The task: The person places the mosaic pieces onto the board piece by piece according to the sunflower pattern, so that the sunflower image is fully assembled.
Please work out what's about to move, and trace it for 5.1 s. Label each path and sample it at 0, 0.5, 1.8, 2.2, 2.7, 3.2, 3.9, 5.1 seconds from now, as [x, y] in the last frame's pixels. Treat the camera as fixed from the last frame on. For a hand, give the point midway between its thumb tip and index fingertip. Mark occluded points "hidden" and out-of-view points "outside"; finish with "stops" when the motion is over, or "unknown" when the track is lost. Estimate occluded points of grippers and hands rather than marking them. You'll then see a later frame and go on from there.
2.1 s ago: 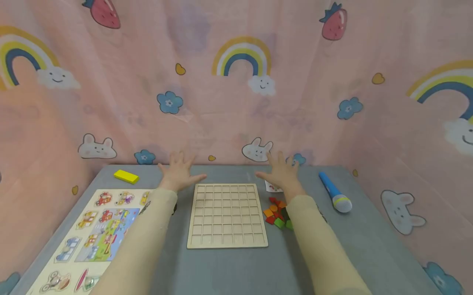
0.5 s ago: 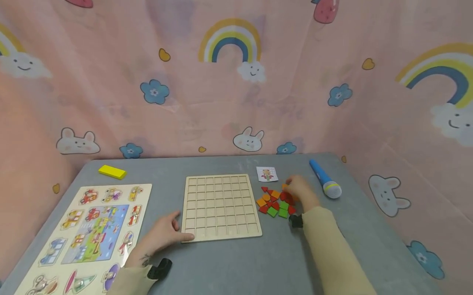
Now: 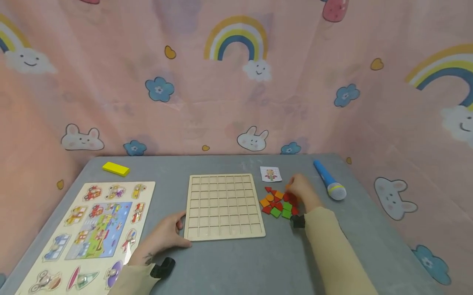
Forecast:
orange square tile: [287, 188] [238, 177] [222, 185] stops
red triangle tile: [268, 189] hidden hidden hidden [244, 179] [230, 183] [228, 184] [213, 184]
right hand: [294, 188] [244, 173] [256, 178] [275, 181] [254, 181] [237, 182] [236, 184] [221, 181]

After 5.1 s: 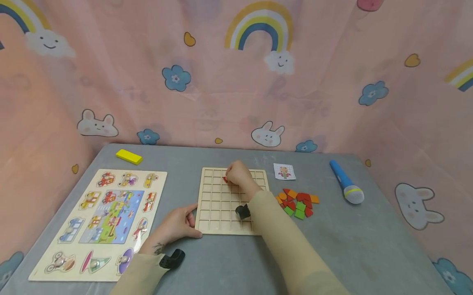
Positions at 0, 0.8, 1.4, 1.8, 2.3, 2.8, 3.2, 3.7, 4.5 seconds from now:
red triangle tile: [286, 191] [286, 191] [286, 191] [286, 191] [286, 191] [286, 190] [252, 178] [242, 180] [243, 181]
right hand: [234, 177] [237, 175] [235, 174] [236, 175] [282, 177] [290, 190] [260, 178] [249, 180] [284, 177]

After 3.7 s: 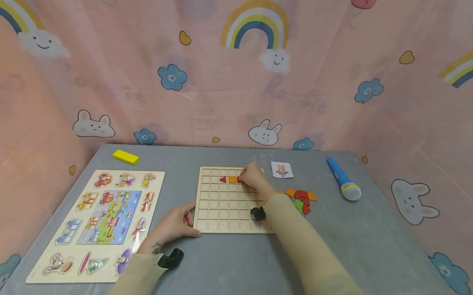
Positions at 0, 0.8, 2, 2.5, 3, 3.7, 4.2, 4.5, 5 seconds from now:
orange round tile: [280, 194] [280, 194] [250, 187] [233, 187] stops
orange square tile: [290, 192] [290, 192] [290, 192] [290, 192] [290, 192] [289, 191] [288, 191] [242, 180] [223, 186]
right hand: [246, 178] [281, 175] [257, 186] [241, 186] [240, 187] [293, 188] [291, 189] [249, 179] [230, 184]

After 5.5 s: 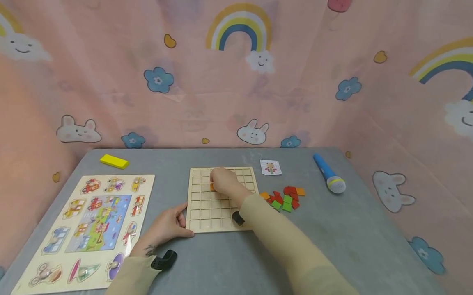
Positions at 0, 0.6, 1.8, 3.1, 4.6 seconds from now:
orange square tile: [301, 192] [301, 192] [269, 179] [232, 186] hidden
orange square tile: [265, 196] [265, 196] [265, 196] hidden [230, 193]
right hand: [222, 183] [294, 171] [276, 180] [242, 179] [237, 189]

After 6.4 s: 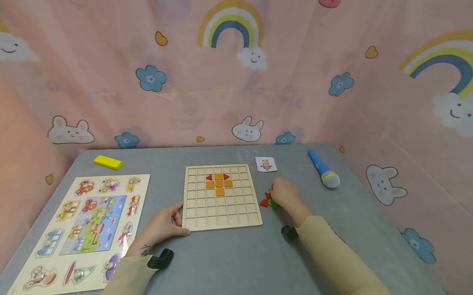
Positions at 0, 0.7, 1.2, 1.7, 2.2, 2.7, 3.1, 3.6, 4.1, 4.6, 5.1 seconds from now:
red triangle tile: [271, 191] [236, 191] [228, 191] stops
red triangle tile: [268, 195] [268, 195] [268, 195] [268, 195] [268, 195] [266, 195] [243, 184] [211, 188] stops
right hand: [279, 193] [244, 190] [236, 190] [236, 190] [262, 178] [272, 196] [249, 186] [217, 187] [218, 190] [216, 187] [266, 173]

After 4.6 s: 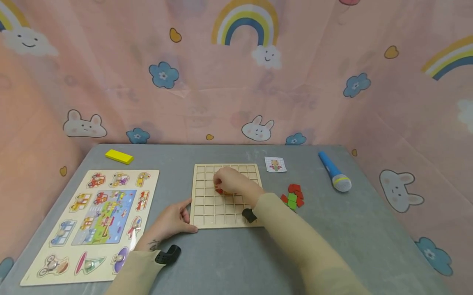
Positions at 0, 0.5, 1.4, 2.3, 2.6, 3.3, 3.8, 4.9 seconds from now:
green square tile: [292, 197] [292, 197] [271, 188] [228, 199] stops
green square tile: [292, 205] [292, 205] [292, 205] [292, 205] [292, 205] [291, 206] [235, 207] [229, 209]
right hand: [224, 186] [275, 174] [276, 185] [238, 199] [259, 189] [296, 207] [244, 203] [277, 194]

